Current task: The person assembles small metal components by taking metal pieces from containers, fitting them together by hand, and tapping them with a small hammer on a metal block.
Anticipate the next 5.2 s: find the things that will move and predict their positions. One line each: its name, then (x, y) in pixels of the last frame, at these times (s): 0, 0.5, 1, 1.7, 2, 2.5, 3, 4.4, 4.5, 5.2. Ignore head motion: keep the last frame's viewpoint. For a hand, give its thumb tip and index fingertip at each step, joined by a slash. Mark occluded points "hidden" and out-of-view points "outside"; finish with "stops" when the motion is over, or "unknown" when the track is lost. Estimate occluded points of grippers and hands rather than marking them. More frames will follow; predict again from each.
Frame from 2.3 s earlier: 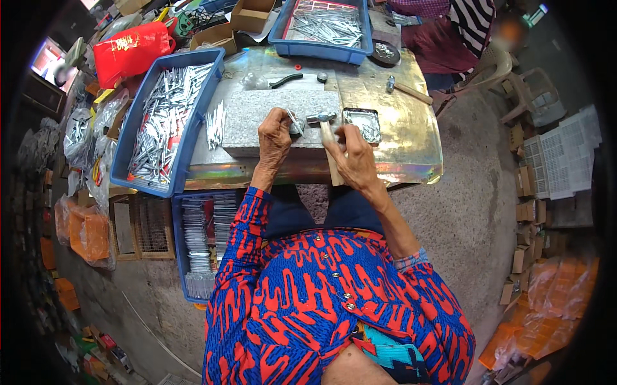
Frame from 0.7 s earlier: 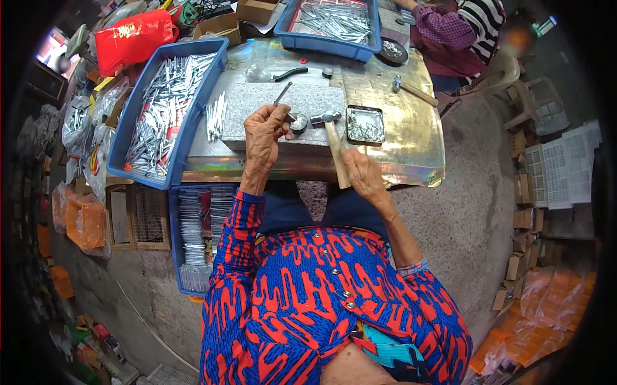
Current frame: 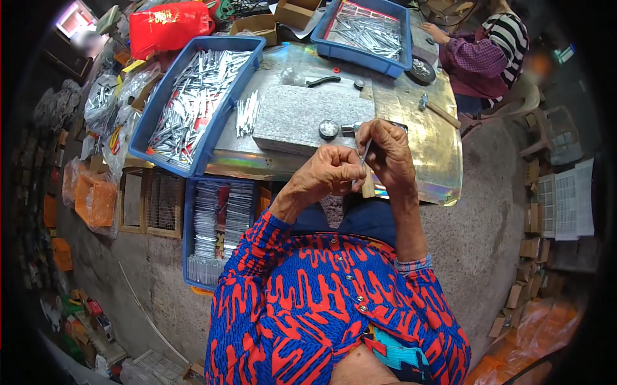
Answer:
slim metal tweezers: hidden hidden hidden hidden hidden (167, 115) (241, 121) (346, 135) (342, 135) (344, 145)
left hand: (361, 165)/(354, 172) (239, 116)/(236, 117) (230, 113)/(229, 113) (195, 138)/(196, 136) (187, 140)/(182, 141) (172, 116)/(171, 114) (228, 122)/(230, 117) (352, 135)/(356, 136) (347, 134)/(351, 135) (333, 138)/(339, 139)
right hand: (383, 123)/(364, 137) (382, 142)/(372, 137) (382, 149)/(375, 145) (410, 158)/(406, 153) (407, 150)/(402, 144) (404, 141)/(402, 138) (398, 141)/(400, 137) (386, 139)/(381, 134) (379, 142)/(374, 137) (360, 149)/(357, 141)

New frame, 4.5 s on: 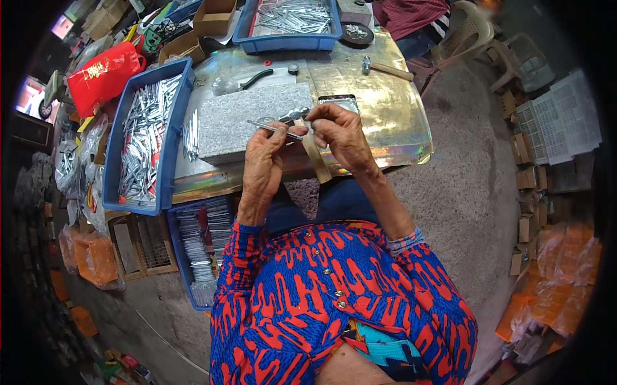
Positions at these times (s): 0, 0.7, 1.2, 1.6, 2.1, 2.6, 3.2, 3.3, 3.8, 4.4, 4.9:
slim metal tweezers: (276, 130) (281, 140) (266, 138) (258, 131) (238, 118) (245, 110) (251, 104) (253, 112) (259, 120) (263, 124) (265, 126)
left hand: (280, 127)/(285, 126) (269, 136)/(277, 134) (273, 137)/(274, 136) (271, 132)/(269, 130) (248, 116)/(249, 117) (254, 111)/(255, 114) (258, 110)/(257, 112) (261, 113)/(258, 114) (259, 117)/(260, 122) stops
right hand: (316, 124)/(309, 121) (295, 139)/(291, 131) (298, 145)/(292, 134) (291, 139)/(289, 130) (284, 137)/(280, 124) (316, 140)/(315, 127) (317, 136)/(317, 126) (310, 133)/(310, 125) (257, 109)/(258, 113) (256, 110)/(258, 116) (270, 136)/(269, 122)

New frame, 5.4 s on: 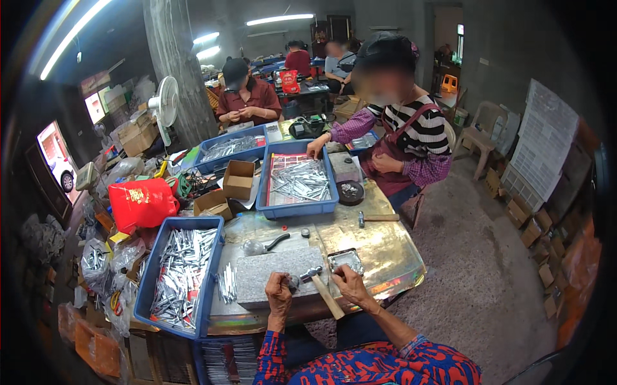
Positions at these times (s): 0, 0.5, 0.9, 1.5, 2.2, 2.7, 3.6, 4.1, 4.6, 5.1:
right hand: (332, 278)/(335, 275) (330, 286)/(335, 288) (329, 286)/(334, 287) (330, 286)/(334, 286) (297, 290)/(296, 280) (314, 291)/(319, 285) (292, 285)/(290, 273) (290, 282)/(290, 273) (324, 285)/(328, 274) (326, 296)/(324, 301)

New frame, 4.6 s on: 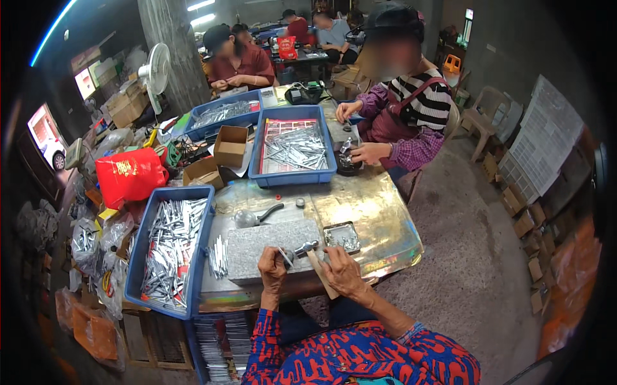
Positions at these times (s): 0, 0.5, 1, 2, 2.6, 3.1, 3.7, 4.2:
small wooden-handled hammer: (318, 267) (319, 269) (298, 248) (317, 248) (308, 244) (317, 268) stops
slim metal tweezers: (285, 256) (287, 260) (288, 252) (293, 255) (291, 254) (265, 237) (281, 245) (321, 268)
left hand: (282, 250)/(281, 254) (282, 255)/(282, 258) (283, 249)/(280, 250) (287, 250)/(283, 251) (284, 251)/(281, 253) (272, 243)/(273, 247) (288, 249)/(286, 254) (320, 279)/(317, 285)
right hand: (321, 263)/(325, 252) (322, 275)/(319, 280) (310, 258)/(312, 250) (324, 259)/(330, 261) (317, 259)/(325, 263) (325, 269)/(321, 280) (323, 257)/(322, 252) (326, 246)/(318, 260)

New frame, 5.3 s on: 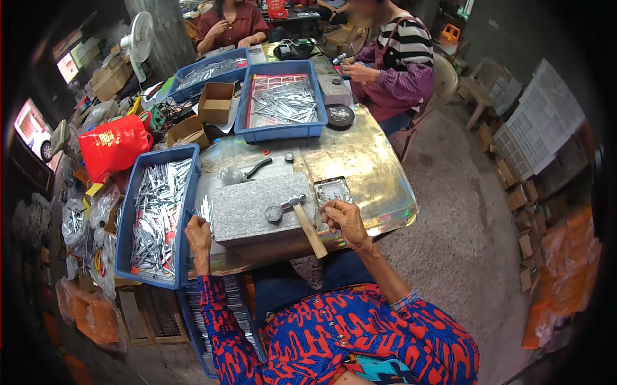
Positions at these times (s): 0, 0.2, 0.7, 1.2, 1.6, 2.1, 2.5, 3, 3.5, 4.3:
slim metal tweezers: hidden hidden hidden hidden hidden hidden hidden (149, 233) (241, 211) (277, 201)
left hand: (204, 223)/(202, 224) (173, 221)/(172, 221) (167, 246)/(166, 245) (172, 249)/(171, 250) (170, 245)/(166, 247) (171, 249)/(166, 252) (166, 245)/(164, 246) (145, 235)/(150, 234) (233, 209)/(239, 209) (272, 202)/(276, 197)
right hand: (328, 209)/(322, 211) (333, 208)/(327, 209) (341, 205)/(336, 207) (354, 197)/(349, 199) (347, 193)/(346, 192) (342, 203)/(342, 198) (345, 192)/(345, 190) (339, 194)/(340, 190) (336, 195)/(336, 189) (318, 204)/(314, 201)

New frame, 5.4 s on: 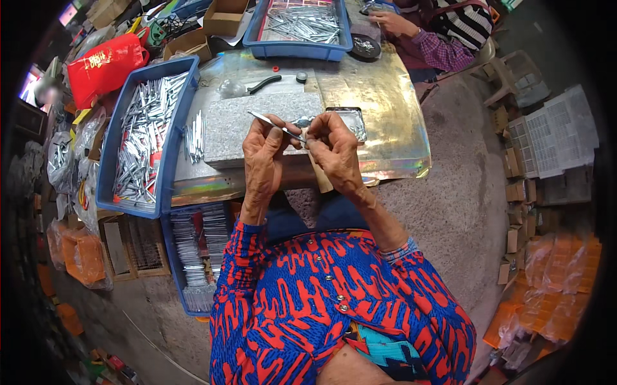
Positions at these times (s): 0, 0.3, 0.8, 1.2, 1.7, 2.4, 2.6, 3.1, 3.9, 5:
small wooden-handled hammer: (314, 156) (314, 156) (314, 156) (314, 156) (314, 156) (314, 156) (314, 156) (314, 156) (316, 145) (318, 143)
slim metal tweezers: (277, 127) (274, 126) (259, 117) (252, 116) (252, 115) (268, 118) (272, 121) (271, 127) (277, 132) (271, 121)
left hand: (277, 128)/(280, 122) (282, 128)/(282, 123) (268, 119)/(270, 119) (263, 120)/(264, 121) (264, 119)/(265, 119) (272, 122)/(271, 124) (275, 126)/(271, 127) (272, 126)/(271, 128) (273, 125)/(271, 127) (268, 123)/(268, 124)
right hand: (309, 142)/(310, 133) (307, 139)/(309, 132) (296, 142)/(289, 125) (327, 144)/(325, 129) (334, 147)/(332, 135) (318, 131)/(314, 121) (288, 112)/(282, 107) (278, 121)/(277, 124) (325, 153)/(322, 162) (327, 149)/(321, 164)

